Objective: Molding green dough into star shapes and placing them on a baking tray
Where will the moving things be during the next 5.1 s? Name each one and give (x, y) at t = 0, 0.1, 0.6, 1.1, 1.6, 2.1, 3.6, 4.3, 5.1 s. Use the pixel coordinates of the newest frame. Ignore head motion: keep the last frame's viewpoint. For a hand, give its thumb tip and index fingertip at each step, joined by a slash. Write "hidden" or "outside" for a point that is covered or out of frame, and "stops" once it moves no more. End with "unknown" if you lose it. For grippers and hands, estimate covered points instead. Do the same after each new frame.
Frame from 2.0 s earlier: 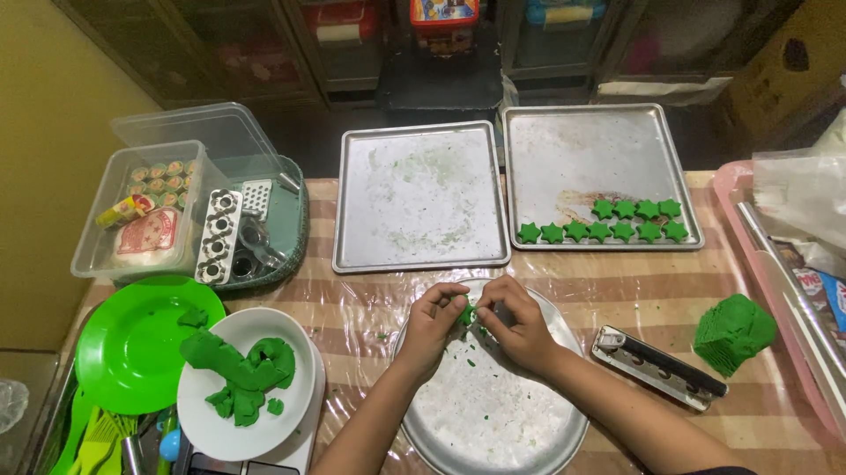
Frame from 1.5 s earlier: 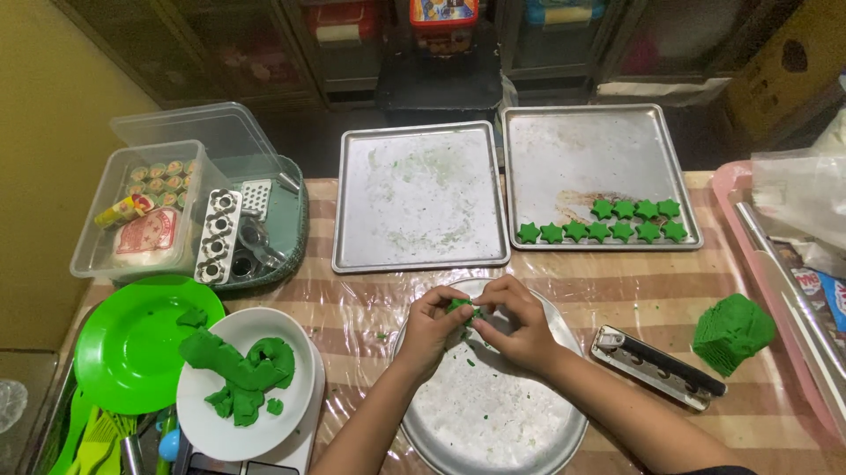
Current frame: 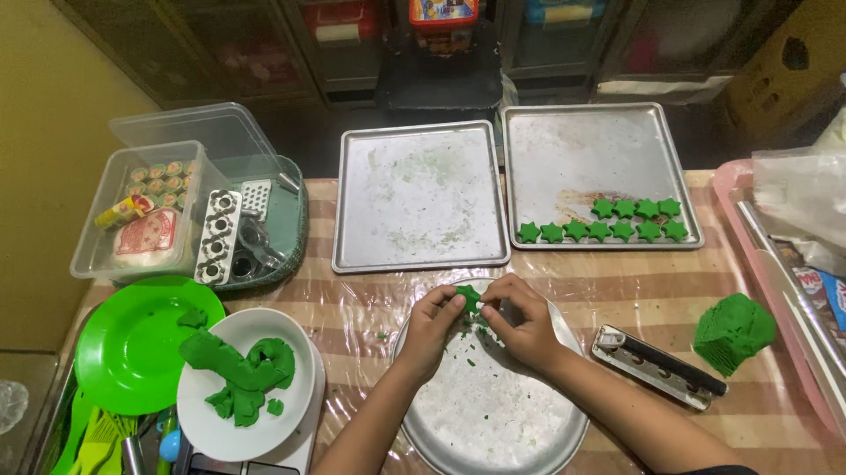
left hand: (463, 296)/(470, 296) (467, 299)/(472, 297) (469, 305)/(473, 302) (461, 298)/(468, 298) (465, 297)/(471, 298) (477, 307)/(472, 296) (471, 304)/(478, 290) stops

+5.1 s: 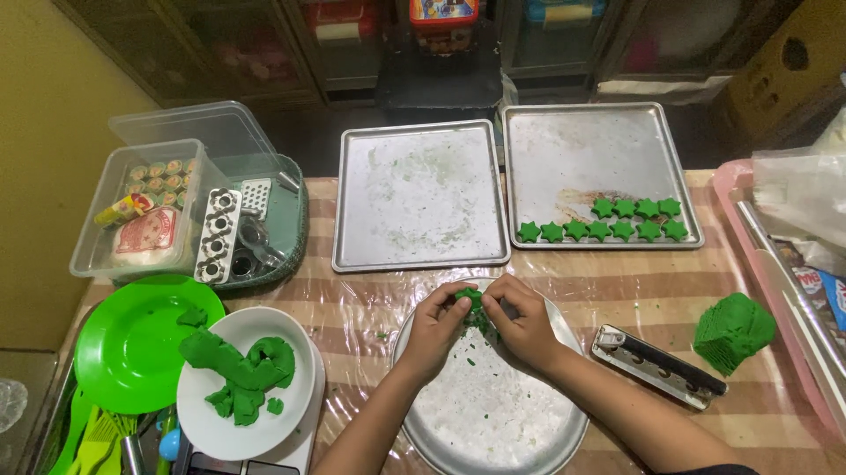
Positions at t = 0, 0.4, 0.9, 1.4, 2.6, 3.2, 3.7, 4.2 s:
left hand: (466, 303)/(473, 290) (463, 299)/(472, 287) (458, 294)/(466, 284) (461, 297)/(469, 287) (466, 301)/(469, 288) (467, 303)/(470, 289) (472, 305)/(475, 291) (454, 289)/(460, 282)
right hand: (482, 296)/(485, 310) (487, 292)/(483, 302) (475, 304)/(478, 293) (476, 306)/(479, 298) (478, 303)/(475, 297) (477, 308)/(477, 305) stops

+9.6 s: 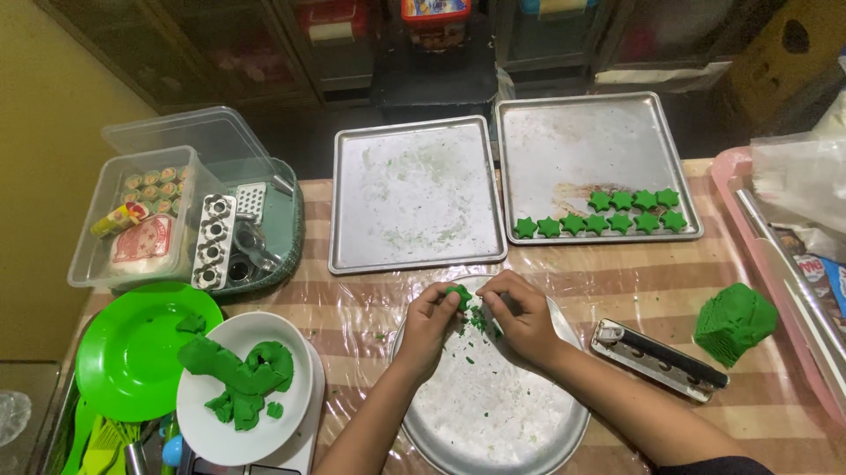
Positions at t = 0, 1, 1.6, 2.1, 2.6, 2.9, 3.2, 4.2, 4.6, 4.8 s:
left hand: (456, 292)/(463, 292) (472, 304)/(470, 299) (462, 297)/(465, 295) (472, 301)/(470, 299) (463, 295)/(464, 292) (464, 296)/(463, 294) stops
right hand: (486, 292)/(476, 292) (475, 307)/(474, 305) (484, 301)/(480, 313) (477, 303)/(476, 308) (471, 310)/(472, 297) (473, 306)/(474, 299) stops

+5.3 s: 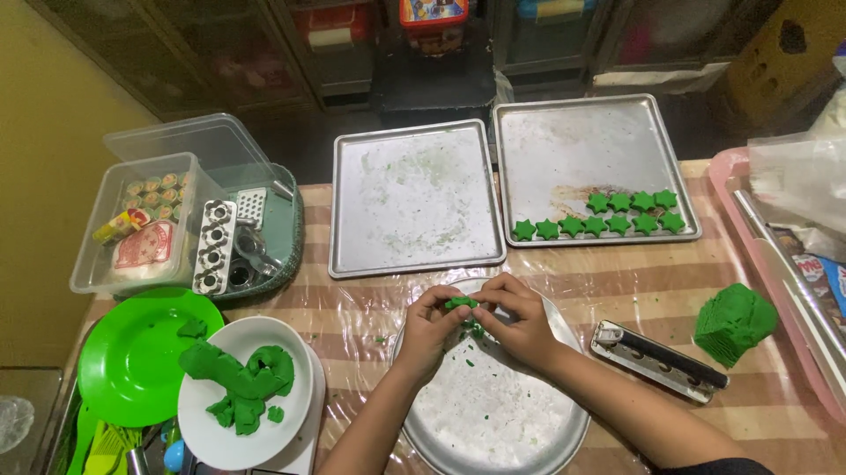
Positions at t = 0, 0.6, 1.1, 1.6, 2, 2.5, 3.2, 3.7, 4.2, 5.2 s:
left hand: (469, 310)/(462, 300) (464, 308)/(463, 302) (465, 303)/(465, 296) (460, 296)/(460, 293) (458, 295)/(460, 295) (459, 296)/(459, 296) (453, 292)/(452, 289) (458, 296)/(455, 290) (460, 297)/(456, 290) (469, 306)/(460, 295)
right hand: (472, 309)/(469, 298) (474, 307)/(470, 299) (474, 306)/(471, 297) (475, 305)/(474, 295) (475, 306)/(474, 296) (476, 306)/(475, 300) (482, 295)/(476, 290) (471, 307)/(473, 294) (474, 303)/(476, 294) (476, 298)/(473, 289)

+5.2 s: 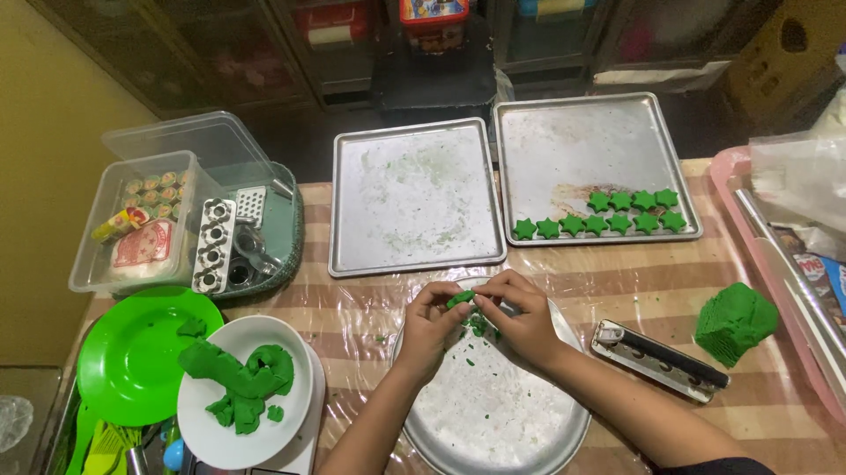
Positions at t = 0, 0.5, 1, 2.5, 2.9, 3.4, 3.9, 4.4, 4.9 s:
right hand: (476, 299)/(473, 289) (476, 297)/(472, 288) (475, 301)/(471, 292) (470, 312)/(467, 303) (470, 312)/(467, 303) (469, 313)/(467, 307) (468, 313)/(465, 304) (469, 313)/(466, 309) (470, 311)/(470, 311)

